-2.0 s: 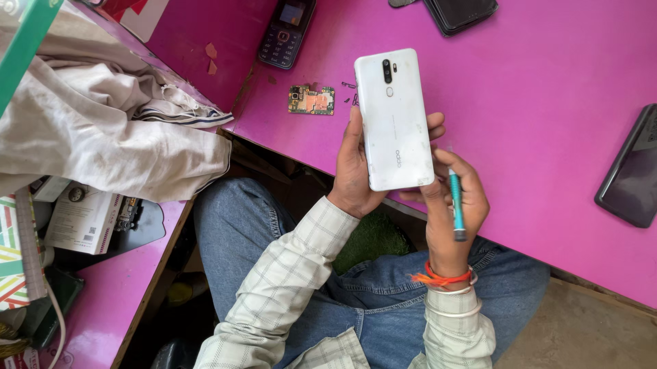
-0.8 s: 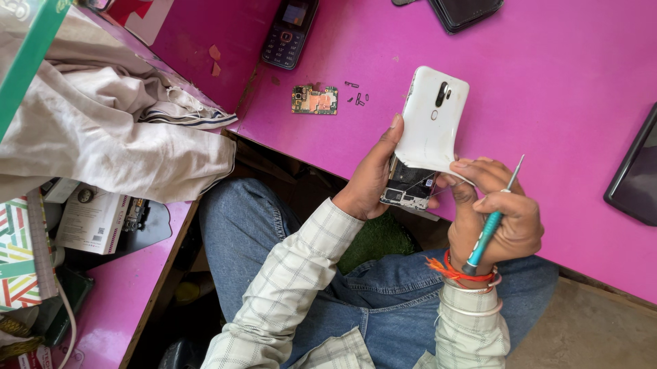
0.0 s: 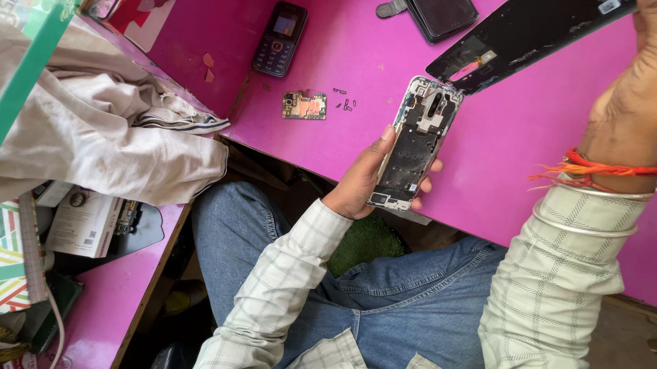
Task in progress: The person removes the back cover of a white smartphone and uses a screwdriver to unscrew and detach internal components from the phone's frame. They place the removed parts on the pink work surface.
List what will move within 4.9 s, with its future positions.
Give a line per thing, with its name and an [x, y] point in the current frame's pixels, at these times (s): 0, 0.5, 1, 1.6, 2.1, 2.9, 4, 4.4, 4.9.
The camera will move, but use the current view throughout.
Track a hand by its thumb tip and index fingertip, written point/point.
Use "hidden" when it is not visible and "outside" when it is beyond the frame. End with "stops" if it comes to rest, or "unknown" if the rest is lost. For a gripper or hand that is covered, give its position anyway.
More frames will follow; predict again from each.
white smartphone body: [416, 144] [413, 142] [412, 141] [411, 141] [408, 141] [393, 150] [395, 162] [393, 152] [398, 156]
phone back cover, white outside and black inside: [534, 31] [521, 32] [514, 37] [509, 42] [503, 60] [417, 161] [420, 167] [416, 156] [420, 156]
teal precision screwdriver: hidden hidden hidden hidden [617, 135] [467, 175] [451, 175] [458, 176] [504, 155]
left hand: [386, 129]/[431, 133] [382, 126]/[430, 131] [382, 125]/[429, 129] [379, 126]/[430, 130] [381, 126]/[428, 131] [381, 136]/[418, 141] [389, 142]/[420, 153] [384, 141]/[417, 149] [386, 135]/[432, 146]
right hand: outside [621, 1]/outside [615, 9]/outside [611, 27]/[612, 3] [561, 75]/[577, 81] [434, 146]/[462, 160] [442, 154]/[435, 152] [453, 173]/[463, 155] [455, 143]/[449, 139]

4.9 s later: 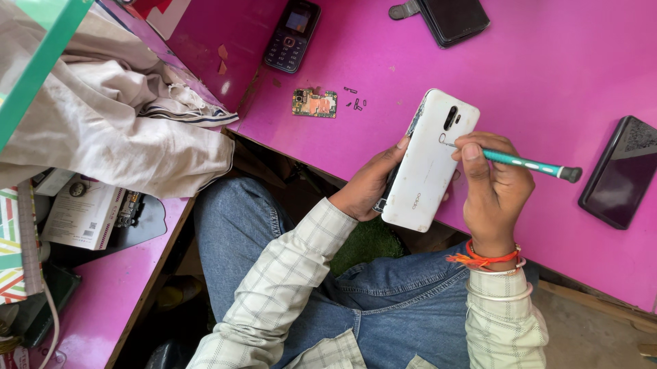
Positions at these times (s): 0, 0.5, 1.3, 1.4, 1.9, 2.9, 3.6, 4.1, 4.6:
white smartphone body: [409, 159] [407, 156] [411, 154] [410, 155] [432, 174] [436, 186] [401, 142] [366, 120] [368, 126]
phone back cover, white outside and black inside: [430, 160] [428, 157] [435, 159] [435, 157] [545, 55] [501, 101] [487, 82] [504, 93] [501, 92]
teal precision screwdriver: [515, 161] [505, 157] [519, 195] [519, 211] [574, 129] [582, 123] [576, 124] [569, 126] [585, 127]
left hand: [399, 138]/[441, 151] [403, 140]/[437, 145] [414, 153]/[426, 132] [410, 152]/[422, 130] [412, 160]/[448, 159] [417, 156]/[457, 185] [371, 121]/[423, 127] [361, 140]/[383, 115] [362, 148]/[385, 123]
right hand: [468, 148]/[461, 144] [457, 142]/[451, 140] [492, 163]/[498, 150] [509, 211]/[513, 175] [541, 94]/[562, 97] [565, 78]/[558, 81] [544, 95]/[561, 111] [557, 104]/[573, 123] [590, 103]/[596, 122]

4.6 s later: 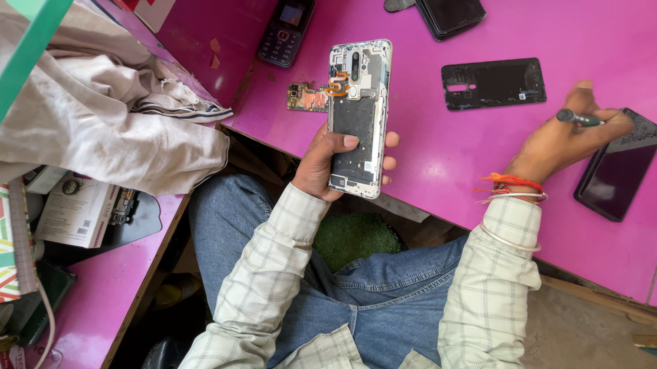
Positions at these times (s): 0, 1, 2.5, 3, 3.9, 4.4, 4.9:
white smartphone body: [359, 119] [403, 135] [409, 159] stops
teal precision screwdriver: [580, 119] [437, 185] [538, 181] [540, 183] [501, 152] [507, 152] [506, 147]
left hand: [353, 141]/[376, 115] [331, 112]/[391, 108] [390, 179]/[385, 143] [393, 175]/[384, 145] [375, 179]/[382, 112] [380, 181]/[383, 112] [381, 181]/[381, 113]
right hand: [585, 95]/[591, 113] [401, 176]/[447, 161] [500, 159]/[526, 161] [502, 165]/[552, 158] [470, 160]/[539, 144] [490, 154]/[543, 146] [484, 149]/[540, 141]

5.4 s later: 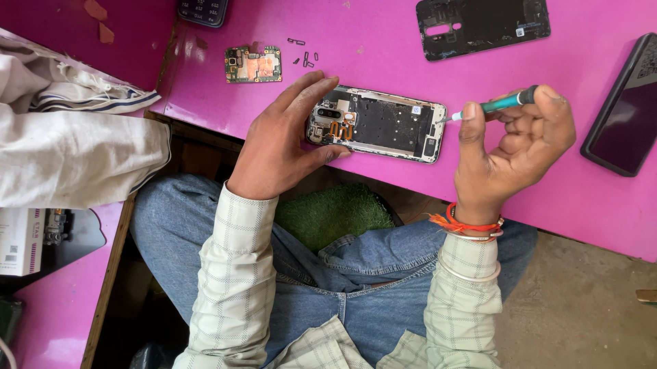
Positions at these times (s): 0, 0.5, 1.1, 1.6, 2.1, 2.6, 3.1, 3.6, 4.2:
teal precision screwdriver: [495, 105] [506, 117] [512, 108] [521, 113] [513, 102] [511, 101] [510, 101] [509, 104] [512, 117]
left hand: [346, 158]/[333, 76] [348, 155]/[339, 80] [368, 136]/[334, 67] [345, 102]/[328, 75] stops
right hand: [476, 109]/[545, 98] [492, 117]/[576, 108] [501, 113]/[596, 113] [505, 116]/[605, 121] [497, 117]/[596, 115] [493, 113]/[592, 108] [496, 114]/[594, 109] [488, 115]/[583, 108] [482, 125]/[577, 122]

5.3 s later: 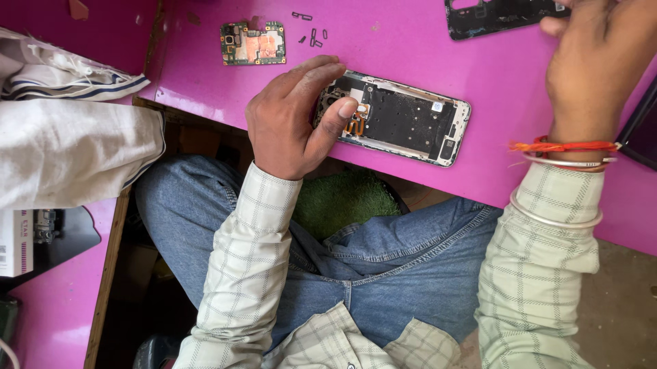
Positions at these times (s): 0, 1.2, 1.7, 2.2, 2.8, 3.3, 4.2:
phone back cover, white outside and black inside: [513, 12] [496, 37] stops
teal precision screwdriver: [567, 3] [576, 8] [581, 47] [535, 87] [510, 97] [530, 83] [516, 85]
right hand: outside [623, 5]/outside [577, 67]/[623, 24] [515, 100]/[640, 85] [499, 105]/[598, 87] [494, 87]/[587, 69] [493, 91]/[585, 77]

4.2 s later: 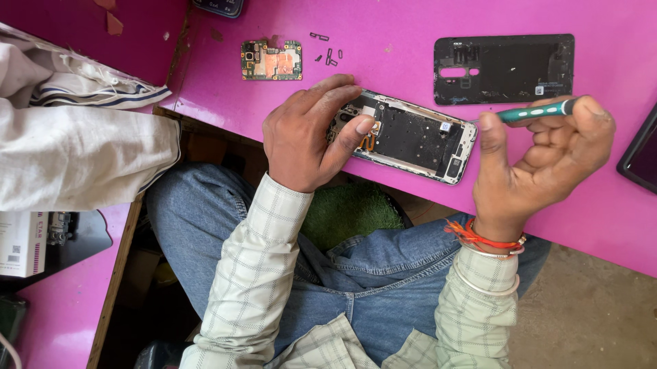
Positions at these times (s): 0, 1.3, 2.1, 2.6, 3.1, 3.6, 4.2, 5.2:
teal precision screwdriver: [529, 113] [525, 110] [537, 105] [531, 107] [534, 110] [534, 109] [540, 99] [524, 129]
right hand: [506, 116]/[595, 110] [498, 119]/[589, 104] [501, 117]/[597, 103] [502, 120]/[590, 100] [505, 122]/[596, 104] [499, 123]/[596, 109] [506, 118]/[565, 91] [470, 122]/[508, 130]

